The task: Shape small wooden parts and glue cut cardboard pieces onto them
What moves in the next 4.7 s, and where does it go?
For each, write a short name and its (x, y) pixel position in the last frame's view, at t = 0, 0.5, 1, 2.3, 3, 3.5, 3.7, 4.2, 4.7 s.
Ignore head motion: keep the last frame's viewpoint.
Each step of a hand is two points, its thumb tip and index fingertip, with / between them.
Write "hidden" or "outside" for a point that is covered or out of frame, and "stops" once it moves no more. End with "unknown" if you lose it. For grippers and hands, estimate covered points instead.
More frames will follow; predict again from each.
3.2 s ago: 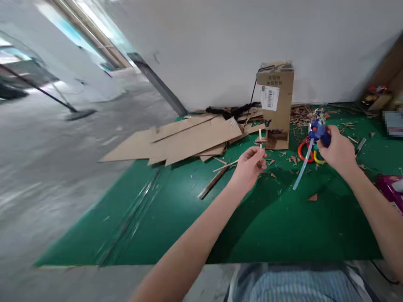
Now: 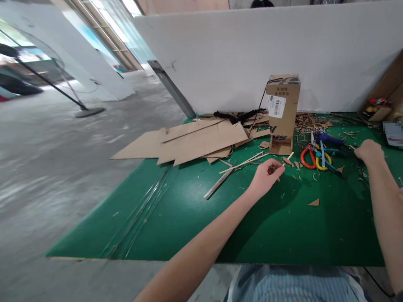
blue hot glue gun: (326, 139) (326, 139) (326, 139) (338, 142) (337, 141) (346, 131) (342, 135) (339, 141) (344, 143)

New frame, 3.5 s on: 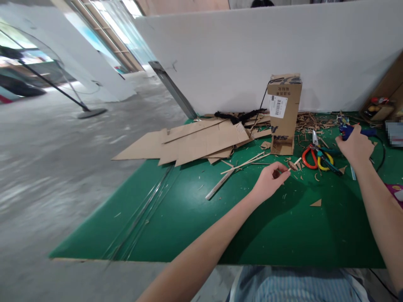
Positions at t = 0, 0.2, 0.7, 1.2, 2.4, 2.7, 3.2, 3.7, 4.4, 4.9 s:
blue hot glue gun: (348, 131) (343, 134) (341, 141) (346, 143) stops
small wooden stick with cardboard pieces: (294, 164) (294, 165) (294, 166) (294, 165) (293, 164) (291, 161) (292, 164) (288, 161) (285, 162) (281, 169)
red and yellow scissors: (316, 154) (316, 154) (316, 154) (316, 154) (316, 154) (316, 143) (321, 147) (325, 141) (329, 147) (329, 147)
teal-handled pliers: (326, 157) (326, 157) (326, 157) (323, 155) (306, 135) (303, 131) stops
slim metal utility knife: hidden hidden hidden hidden hidden hidden hidden hidden (314, 151) (304, 162)
left hand: (290, 173)/(287, 174) (290, 173)/(287, 175) (291, 173)/(288, 175) (290, 173)/(287, 175) (290, 172)/(287, 175) (288, 170)/(285, 171) (289, 171)/(286, 173) (286, 168)/(282, 170) (281, 164)/(277, 162) (281, 165)/(275, 161)
right hand: (339, 136)/(355, 129) (337, 141)/(347, 132) (336, 144)/(345, 141) (324, 151)/(327, 151) unknown

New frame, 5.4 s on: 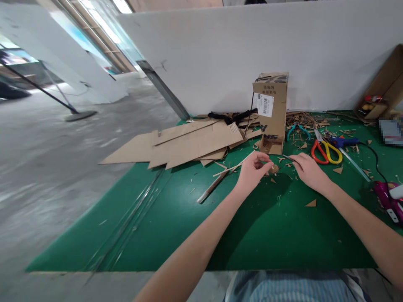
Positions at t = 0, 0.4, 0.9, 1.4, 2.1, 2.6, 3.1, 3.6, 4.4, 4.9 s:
blue hot glue gun: (341, 142) (341, 142) (341, 142) (341, 142) (341, 142) (341, 142) (341, 142) (341, 142) (337, 142) (328, 126)
small wooden stick with cardboard pieces: (273, 169) (272, 168) (275, 160) (277, 158) (277, 156) (277, 157) (275, 158) (275, 157) (277, 156) (275, 154)
slim metal utility knife: (290, 159) (298, 164) (306, 155) (297, 165) (295, 159) (294, 160) (294, 161) (294, 167) (297, 174) (297, 174)
left hand: (274, 164)/(268, 160) (271, 161)/(267, 155) (276, 151)/(273, 147) (278, 149)/(274, 144) (278, 148)/(276, 144) (278, 149)/(276, 145) (277, 148)/(274, 145) (276, 147)/(273, 144) (275, 149)/(276, 144) (274, 147)/(272, 141)
right hand: (295, 161)/(289, 157) (296, 167)/(290, 152) (306, 158)/(306, 158) (298, 166)/(305, 170) (299, 160)/(307, 163) (298, 161)/(305, 165) (298, 162)/(305, 165) (293, 167)/(298, 166) (342, 141)/(339, 138) (331, 135)/(334, 123)

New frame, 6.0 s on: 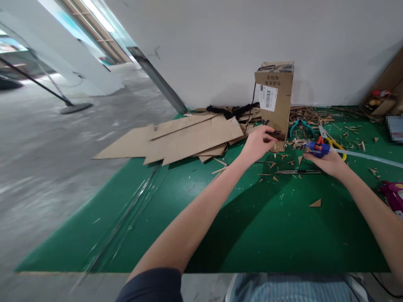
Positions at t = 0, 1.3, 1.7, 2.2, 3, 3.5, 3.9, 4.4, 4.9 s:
blue hot glue gun: (317, 148) (324, 145) (323, 145) (331, 143) (322, 144) (325, 144) (325, 141) (327, 142) (323, 140)
small wooden stick with cardboard pieces: (276, 148) (291, 151) (292, 153) (293, 156) (296, 170) (294, 168) (281, 153) (283, 155) (283, 156)
left hand: (274, 142)/(275, 133) (288, 137)/(287, 138) (289, 139)/(288, 141) (290, 143)/(290, 146) (301, 158)/(300, 161) (296, 156)/(296, 157) (279, 138)/(279, 140) (283, 143)/(283, 145) (284, 145)/(284, 146)
right hand: (304, 150)/(303, 146) (303, 150)/(309, 152) (301, 152)/(307, 153) (313, 141)/(314, 144) (301, 154)/(302, 144) (305, 148)/(308, 143) (308, 149)/(311, 141) (308, 147)/(311, 142) (306, 148)/(309, 145)

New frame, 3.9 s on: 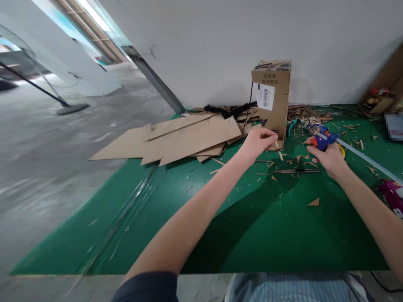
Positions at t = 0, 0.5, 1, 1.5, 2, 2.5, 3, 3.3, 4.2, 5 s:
blue hot glue gun: (323, 140) (325, 141) (322, 139) (320, 139) (318, 139) (319, 138) (317, 144) (310, 151) (306, 152) (306, 153)
left hand: (277, 137)/(277, 139) (281, 142)/(281, 144) (282, 144)/(282, 145) (282, 145)/(281, 143) (283, 147)/(282, 145) (279, 141)/(278, 139) (274, 142)/(273, 138) (277, 144)/(277, 139) stops
right hand: (306, 148)/(309, 140) (306, 145)/(310, 141) (305, 147)/(308, 143) (307, 146)/(309, 147) (306, 150)/(307, 145) (307, 145)/(311, 143) (304, 154)/(307, 155) (300, 161)/(302, 161) stops

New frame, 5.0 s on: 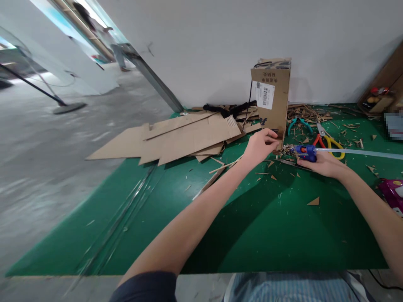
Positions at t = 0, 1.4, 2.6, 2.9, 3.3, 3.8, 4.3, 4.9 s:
left hand: (278, 144)/(277, 139) (277, 145)/(278, 139) (275, 146)/(279, 142) (275, 146)/(280, 143) (274, 146)/(276, 138) (272, 141)/(269, 135) stops

